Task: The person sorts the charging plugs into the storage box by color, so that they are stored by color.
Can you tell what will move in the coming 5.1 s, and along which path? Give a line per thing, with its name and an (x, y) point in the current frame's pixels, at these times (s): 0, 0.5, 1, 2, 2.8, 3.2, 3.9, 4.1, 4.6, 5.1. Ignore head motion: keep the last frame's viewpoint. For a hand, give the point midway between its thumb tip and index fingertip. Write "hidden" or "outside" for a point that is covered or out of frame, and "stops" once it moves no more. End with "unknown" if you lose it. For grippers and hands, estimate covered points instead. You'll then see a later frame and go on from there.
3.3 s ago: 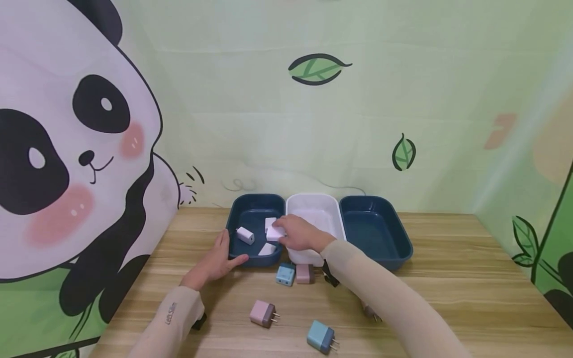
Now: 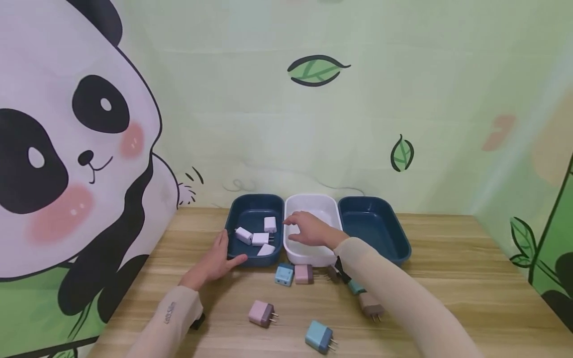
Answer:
right hand: (283, 226) (293, 229) (299, 236) (315, 240) (322, 237) (325, 234) stops

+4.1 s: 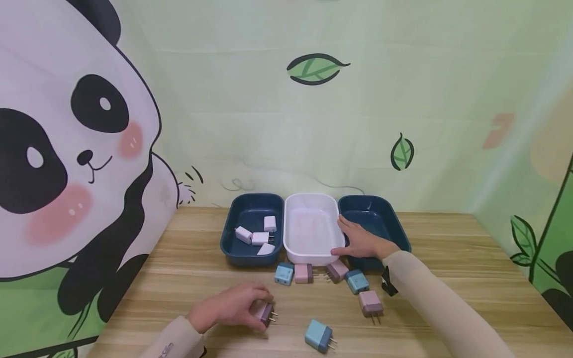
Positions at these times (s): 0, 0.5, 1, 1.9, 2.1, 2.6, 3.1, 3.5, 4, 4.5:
pink charging plug: (264, 312) (261, 313) (263, 313) (278, 289) (278, 286) (278, 283) (279, 277) (278, 261) (286, 244) (294, 236)
left hand: (269, 304) (266, 305) (267, 306) (281, 282) (282, 279) (283, 277) (282, 271) (283, 257) (289, 242) (296, 232)

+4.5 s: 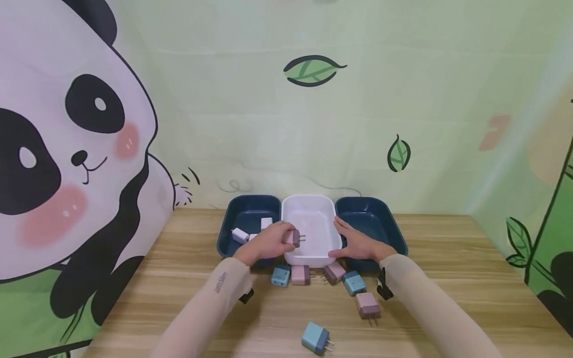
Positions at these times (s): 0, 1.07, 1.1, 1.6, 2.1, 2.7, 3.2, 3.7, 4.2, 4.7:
pink charging plug: (301, 275) (301, 275) (301, 275) (301, 275) (301, 275) (301, 275) (301, 275) (302, 276) (304, 281) (305, 286)
left hand: (293, 233) (295, 225) (294, 225) (291, 220) (295, 235) (298, 261) (297, 270) (298, 271) (301, 272) (303, 277)

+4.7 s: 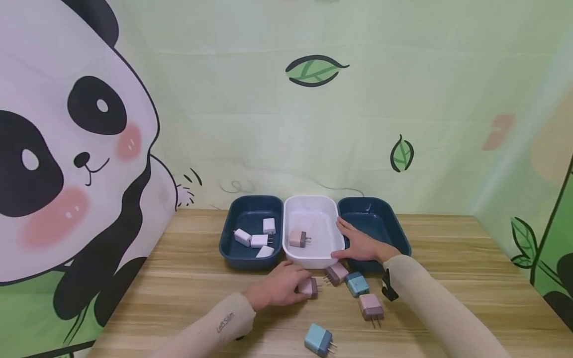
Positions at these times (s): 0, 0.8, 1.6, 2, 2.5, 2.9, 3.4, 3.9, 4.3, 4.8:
pink charging plug: (308, 287) (304, 280) (297, 252) (298, 248) (300, 242) (300, 242) (300, 243) (300, 242) (300, 242) (304, 253)
left hand: (305, 278) (303, 271) (295, 246) (296, 242) (298, 237) stops

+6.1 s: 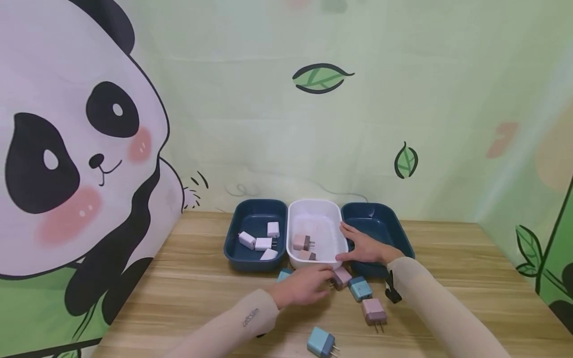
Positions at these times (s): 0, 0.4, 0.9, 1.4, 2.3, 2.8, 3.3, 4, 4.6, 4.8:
pink charging plug: (342, 276) (342, 276) (342, 277) (341, 282) (335, 291) (333, 292) (330, 295) (314, 275) (306, 245) (308, 244)
left hand: (326, 277) (328, 277) (329, 277) (329, 279) (326, 282) (325, 284) (322, 289) (309, 272) (303, 244) (303, 243)

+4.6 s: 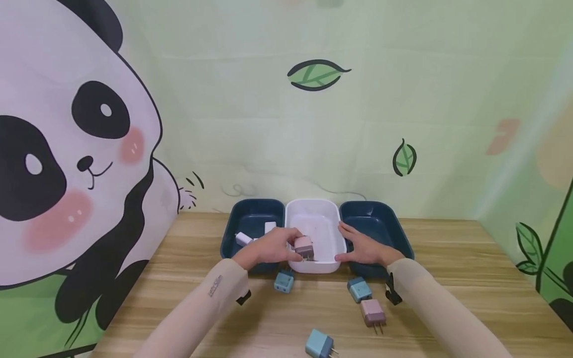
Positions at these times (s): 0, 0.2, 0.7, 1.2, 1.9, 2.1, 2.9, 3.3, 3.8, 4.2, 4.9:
pink charging plug: (304, 246) (306, 244) (311, 241) (314, 238) (320, 239) stops
left hand: (300, 245) (301, 243) (307, 239) (309, 236) (315, 236) (316, 235) (315, 239) (334, 269) (349, 295) (357, 299) (360, 303)

